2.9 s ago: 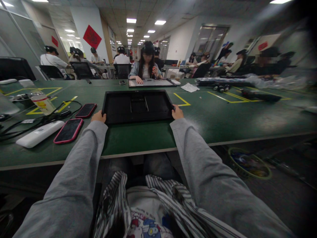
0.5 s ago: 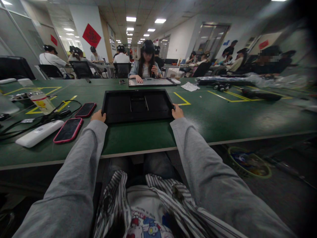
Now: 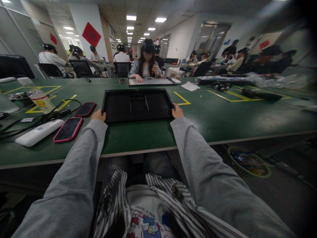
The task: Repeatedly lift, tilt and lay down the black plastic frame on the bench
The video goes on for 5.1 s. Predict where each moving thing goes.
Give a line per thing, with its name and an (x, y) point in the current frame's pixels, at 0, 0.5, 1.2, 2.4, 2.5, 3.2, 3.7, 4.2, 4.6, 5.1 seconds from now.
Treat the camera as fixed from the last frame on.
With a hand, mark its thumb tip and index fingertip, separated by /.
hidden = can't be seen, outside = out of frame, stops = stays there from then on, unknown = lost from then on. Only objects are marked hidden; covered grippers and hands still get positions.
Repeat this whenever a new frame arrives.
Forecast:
black plastic bezel frame: (138, 105) (138, 105) (138, 105) (137, 81) (137, 77) (138, 101) (138, 105) stops
left hand: (106, 113)/(103, 110) (106, 113)/(103, 111) (106, 113)/(102, 111) (98, 103)/(90, 94) (97, 102)/(88, 93) (103, 109)/(102, 106) (104, 112)/(103, 110) stops
right hand: (173, 109)/(173, 104) (173, 109)/(173, 103) (173, 109)/(173, 103) (184, 99)/(187, 89) (186, 99)/(190, 88) (175, 107)/(175, 99) (174, 109)/(173, 103) stops

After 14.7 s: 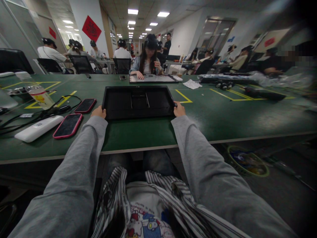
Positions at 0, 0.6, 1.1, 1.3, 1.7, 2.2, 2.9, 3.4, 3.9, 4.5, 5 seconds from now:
black plastic bezel frame: (139, 102) (139, 102) (139, 102) (139, 102) (139, 102) (139, 102) (139, 102) (139, 102) (139, 101) (138, 86) (138, 81)
left hand: (105, 110)/(103, 108) (105, 110)/(103, 108) (105, 110)/(103, 108) (106, 110)/(103, 109) (106, 110)/(102, 108) (106, 110)/(103, 108) (106, 110)/(103, 108) (106, 110)/(103, 108) (106, 110)/(103, 108) (100, 101)/(95, 93) (100, 100)/(92, 90)
right hand: (175, 108)/(174, 102) (175, 108)/(174, 102) (175, 108)/(174, 102) (175, 108)/(174, 102) (175, 108)/(174, 102) (175, 108)/(174, 102) (175, 108)/(174, 102) (175, 108)/(174, 102) (175, 108)/(174, 102) (179, 99)/(183, 89) (179, 99)/(184, 88)

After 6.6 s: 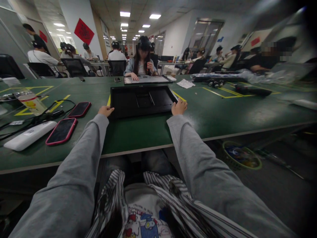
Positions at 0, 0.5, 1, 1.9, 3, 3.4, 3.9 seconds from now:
black plastic bezel frame: (144, 102) (158, 97) (134, 105) (131, 106) stops
black monitor back cover: (144, 101) (158, 96) (134, 105) stops
left hand: (117, 109)/(115, 110) (136, 105)/(133, 103) (99, 113)/(96, 110) (96, 115)/(94, 110) (97, 115)/(97, 112) (97, 115)/(95, 113) (96, 114)/(94, 115)
right hand: (176, 103)/(178, 99) (172, 105)/(173, 101) (169, 106)/(170, 102) stops

